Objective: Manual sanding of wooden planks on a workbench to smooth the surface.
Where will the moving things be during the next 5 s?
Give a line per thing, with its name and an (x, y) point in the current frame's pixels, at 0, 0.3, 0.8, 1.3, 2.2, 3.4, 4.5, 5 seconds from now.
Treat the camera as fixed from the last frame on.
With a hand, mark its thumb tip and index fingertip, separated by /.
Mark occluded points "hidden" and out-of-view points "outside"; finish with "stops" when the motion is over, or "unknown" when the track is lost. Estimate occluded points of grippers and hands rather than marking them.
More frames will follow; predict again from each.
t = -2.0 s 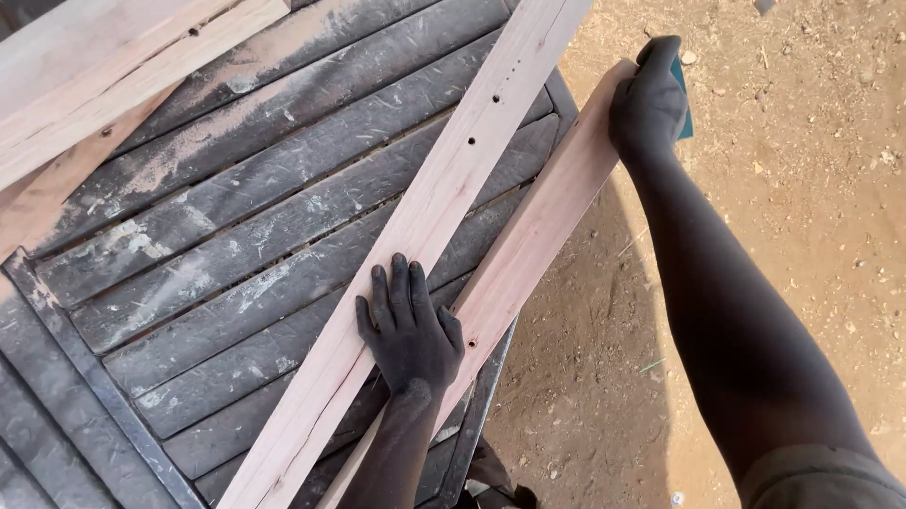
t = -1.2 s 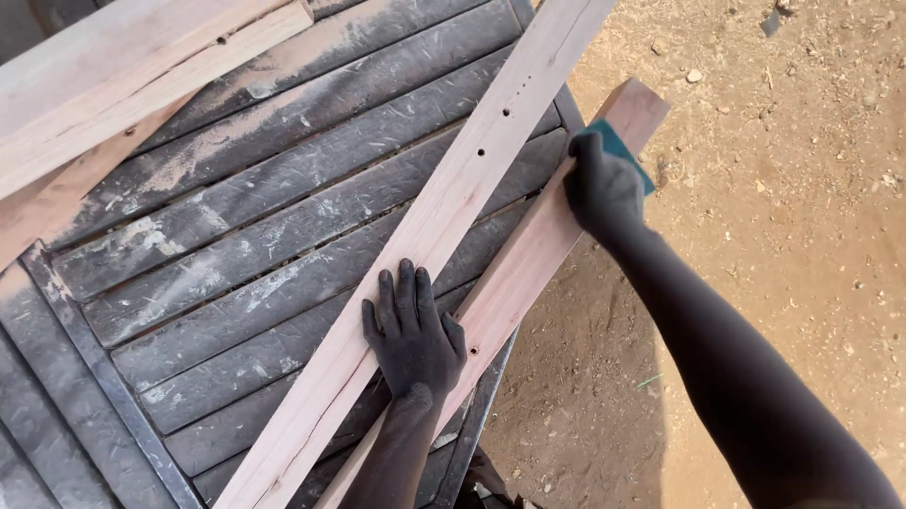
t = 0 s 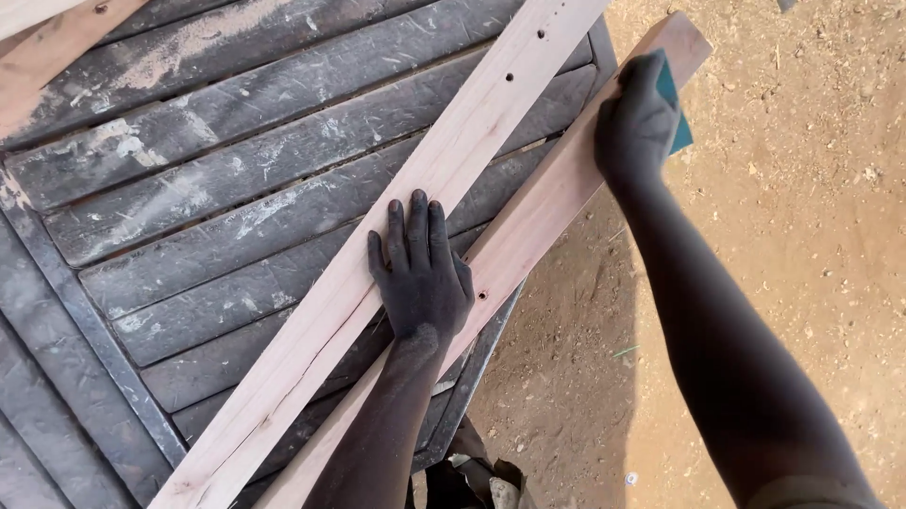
teal sandpaper: (667, 102) (619, 133) (629, 126) (585, 170) (573, 233) (578, 222) (549, 285) (462, 358)
left hand: (449, 257)/(434, 209) (443, 251)/(433, 204) (446, 251)/(437, 204) (440, 249)/(434, 202) (432, 263)/(425, 227) (384, 349)/(341, 319) (381, 351)/(348, 320) (387, 345)/(346, 323)
right hand: (618, 119)/(625, 96) (581, 166)/(591, 149) (593, 159)/(602, 143) (543, 201)/(544, 183) (520, 222)/(520, 188) (527, 237)/(508, 213) (515, 302)/(504, 271) (436, 380)/(423, 350)

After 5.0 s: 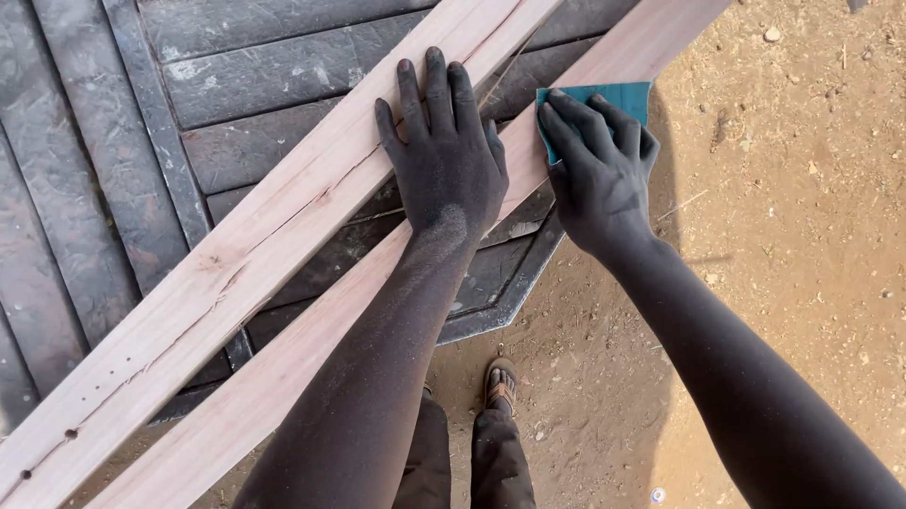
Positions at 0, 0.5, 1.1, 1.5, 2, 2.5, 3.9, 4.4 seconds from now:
teal sandpaper: (595, 119) (596, 140) (512, 236) (632, 153) (500, 243) (599, 179) (626, 101) (522, 178)
left hand: (489, 123)/(453, 65) (329, 232)/(252, 201) (265, 284)/(178, 279) (263, 286)/(175, 279) (263, 288)/(173, 282) (264, 288)/(173, 281) (259, 291)/(174, 278) (249, 293)/(174, 280)
right hand: (550, 159)/(543, 110) (544, 168)/(543, 122) (473, 263)/(463, 219) (563, 182)/(551, 143) (489, 275)/(461, 255) (553, 215)/(533, 191) (583, 136)/(559, 109) (506, 222)/(481, 201)

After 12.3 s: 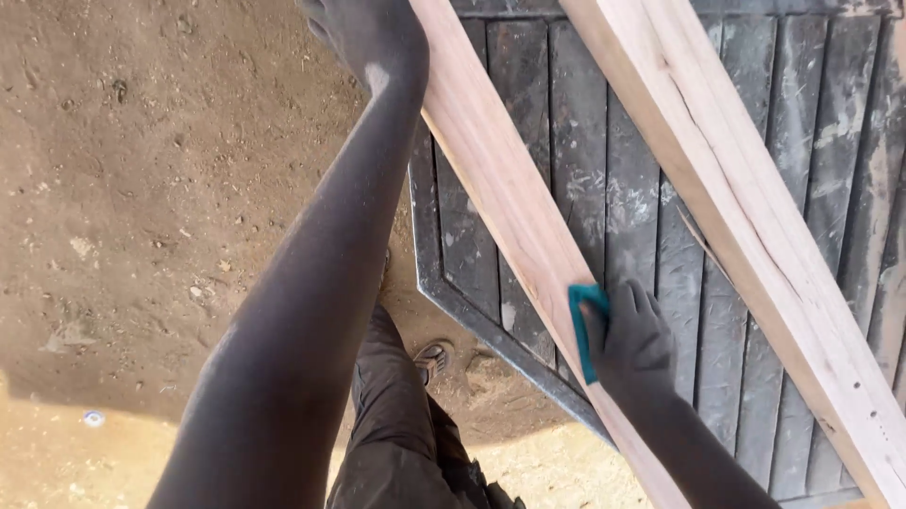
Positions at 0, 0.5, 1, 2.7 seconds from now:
teal sandpaper: (587, 325) (592, 324) (449, 84) (491, 172)
right hand: (585, 303)/(609, 298) (583, 301)/(615, 306) (442, 44)/(468, 47) (479, 138)/(514, 133)

